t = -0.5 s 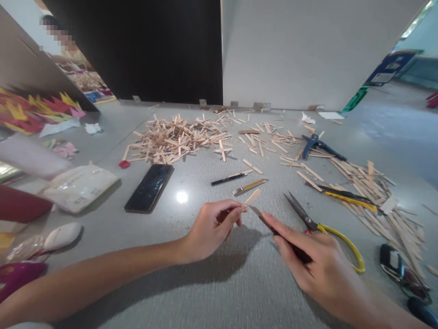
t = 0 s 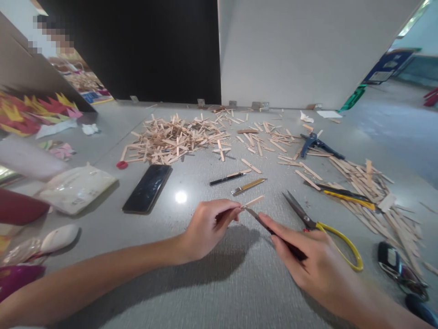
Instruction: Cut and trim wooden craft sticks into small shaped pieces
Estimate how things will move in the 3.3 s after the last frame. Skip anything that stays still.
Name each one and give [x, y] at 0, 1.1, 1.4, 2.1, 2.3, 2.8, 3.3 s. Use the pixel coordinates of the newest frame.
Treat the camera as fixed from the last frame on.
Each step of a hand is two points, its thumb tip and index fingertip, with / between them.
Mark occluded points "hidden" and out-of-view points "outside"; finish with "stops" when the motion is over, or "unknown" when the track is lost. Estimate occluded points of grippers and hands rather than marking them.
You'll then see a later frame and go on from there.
small wooden craft stick: [253, 202] [253, 205] [254, 207] [252, 205] [252, 207] [258, 227] [257, 230]
red and black utility knife: [278, 237] [278, 238] [277, 240] [280, 239] [276, 235] [284, 230] [284, 239]
left hand: [239, 207]/[241, 220] [239, 209]/[241, 222] [244, 211]/[242, 229] [246, 210]/[238, 229] [240, 210]/[237, 224] [247, 219]/[242, 236] [250, 225]/[245, 238]
right hand: [275, 237]/[256, 214] [273, 241]/[255, 217] [283, 242]/[256, 224] [295, 245]/[260, 223] [283, 239]/[262, 224] [266, 225]/[278, 249] [264, 230]/[281, 252]

